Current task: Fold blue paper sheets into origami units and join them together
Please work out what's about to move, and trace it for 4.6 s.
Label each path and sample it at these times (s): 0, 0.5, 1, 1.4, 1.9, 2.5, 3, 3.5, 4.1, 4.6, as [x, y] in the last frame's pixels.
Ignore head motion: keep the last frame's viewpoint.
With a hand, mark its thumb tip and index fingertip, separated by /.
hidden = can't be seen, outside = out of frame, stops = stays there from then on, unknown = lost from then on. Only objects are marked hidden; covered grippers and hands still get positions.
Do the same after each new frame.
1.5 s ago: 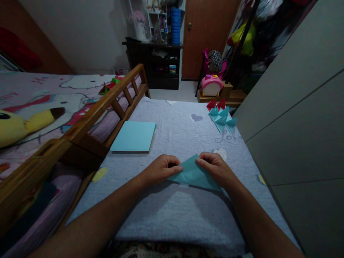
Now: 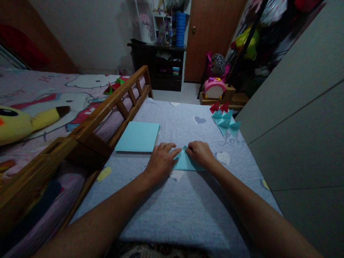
left hand: [175, 159]/[181, 150] [183, 171]/[188, 169] [183, 174]/[190, 170] [184, 175]/[191, 171] [184, 176]/[191, 171] [161, 175]/[170, 171] [164, 177]/[173, 170] [165, 177]/[171, 171] [164, 177]/[171, 172] [159, 177]/[165, 172]
right hand: [187, 149]/[189, 152] [188, 149]/[189, 151] [188, 149]/[189, 151] [191, 149]/[192, 147] [194, 174]/[184, 168] [186, 179]/[179, 170] [178, 184]/[175, 171] [198, 186]/[195, 173] [214, 184]/[209, 175] [219, 183]/[215, 175]

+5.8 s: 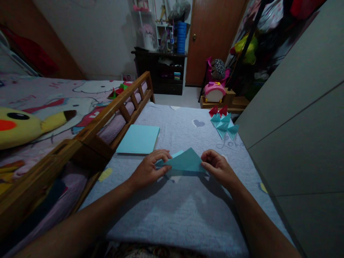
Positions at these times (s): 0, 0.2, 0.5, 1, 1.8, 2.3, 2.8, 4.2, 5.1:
light blue origami paper sheet: [186, 162] [187, 151] [188, 159] [183, 164] [186, 163] [185, 162] [186, 162] [188, 166] [188, 173]
left hand: [169, 166]/[166, 167] [171, 150]/[164, 152] [178, 150]/[173, 150] [177, 155]/[174, 148] [176, 163]/[177, 151] [175, 159]/[176, 152] [176, 158]/[176, 152] [180, 163]/[182, 152] [187, 165]/[190, 166]
right hand: [201, 164]/[202, 160] [205, 165]/[203, 152] [204, 157]/[206, 148] [190, 170]/[183, 164] [204, 167]/[202, 155] [204, 167]/[202, 158] [203, 166]/[198, 156] [200, 164]/[198, 164] [195, 165]/[194, 168]

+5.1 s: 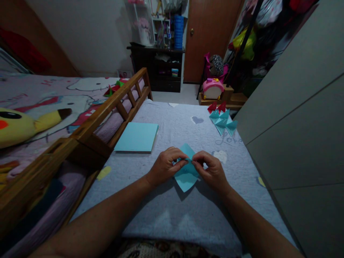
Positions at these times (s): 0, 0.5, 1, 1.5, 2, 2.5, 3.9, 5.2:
light blue origami paper sheet: [187, 169] [187, 173] [186, 173] [185, 173] [183, 170] [183, 169] [182, 166] [181, 164]
left hand: [187, 161]/[189, 162] [187, 163]/[187, 165] [187, 162]/[185, 164] [187, 164]/[185, 165] [186, 162]/[183, 162] [187, 161]/[183, 162] [185, 158]/[183, 160] [181, 150]/[183, 149]
right hand: [194, 162]/[193, 164] [192, 163]/[192, 165] [191, 164]/[190, 163] [189, 164]/[189, 160] [196, 165]/[190, 164] [192, 164]/[191, 165] [190, 168]/[188, 165] [189, 167]/[187, 161]

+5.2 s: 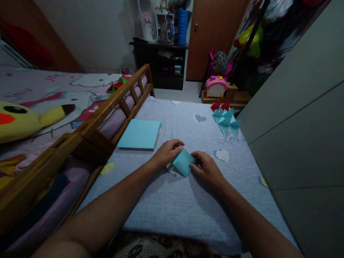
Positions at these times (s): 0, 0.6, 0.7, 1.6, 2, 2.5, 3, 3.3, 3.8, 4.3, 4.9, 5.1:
left hand: [183, 148]/[185, 147] [178, 166]/[177, 152] [177, 165]/[177, 153] [175, 165]/[179, 161] [176, 165]/[180, 161] [176, 165]/[180, 162] [176, 165]/[182, 161] [177, 166]/[182, 161] [176, 166]/[182, 149] [177, 166]/[183, 159] [178, 168]/[184, 156] [181, 170]/[184, 155]
right hand: [192, 165]/[189, 159] [193, 165]/[191, 164] [193, 164]/[191, 164] [193, 163]/[188, 162] [193, 163]/[188, 162] [193, 163]/[188, 161] [193, 163]/[188, 162] [193, 163]/[187, 158] [193, 165]/[187, 154] [191, 164]/[186, 163] [186, 170]/[188, 166] [182, 174]/[188, 166]

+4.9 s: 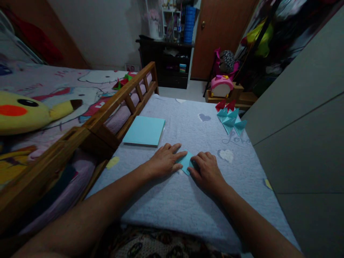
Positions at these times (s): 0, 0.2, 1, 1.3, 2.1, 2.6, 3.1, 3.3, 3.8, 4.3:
left hand: [181, 166]/[187, 154] [184, 168]/[187, 153] [183, 168]/[187, 153] [183, 167]/[187, 153] [182, 176]/[181, 175] [180, 184]/[189, 175] [179, 185]/[187, 175] [179, 185]/[185, 174] [173, 179]/[176, 169] [184, 175]/[180, 158]
right hand: [189, 168]/[191, 164] [185, 172]/[191, 164] [204, 156]/[203, 144] [189, 169]/[185, 167] [186, 172]/[186, 165] [188, 170]/[183, 161] [188, 167]/[190, 148] [190, 166]/[190, 147] [202, 158]/[198, 144] [195, 164]/[195, 159]

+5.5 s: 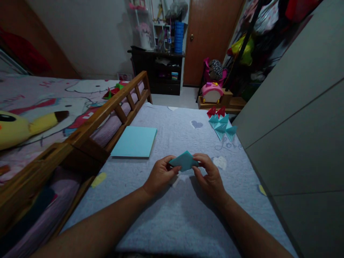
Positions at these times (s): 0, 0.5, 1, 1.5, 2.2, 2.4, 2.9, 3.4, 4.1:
right hand: [195, 167]/[192, 160] [194, 168]/[191, 165] [194, 168]/[190, 160] [193, 169]/[188, 158] [193, 171]/[187, 159] [194, 171]/[186, 161] [195, 167]/[192, 162] [196, 168]/[192, 170] [195, 168]/[188, 168]

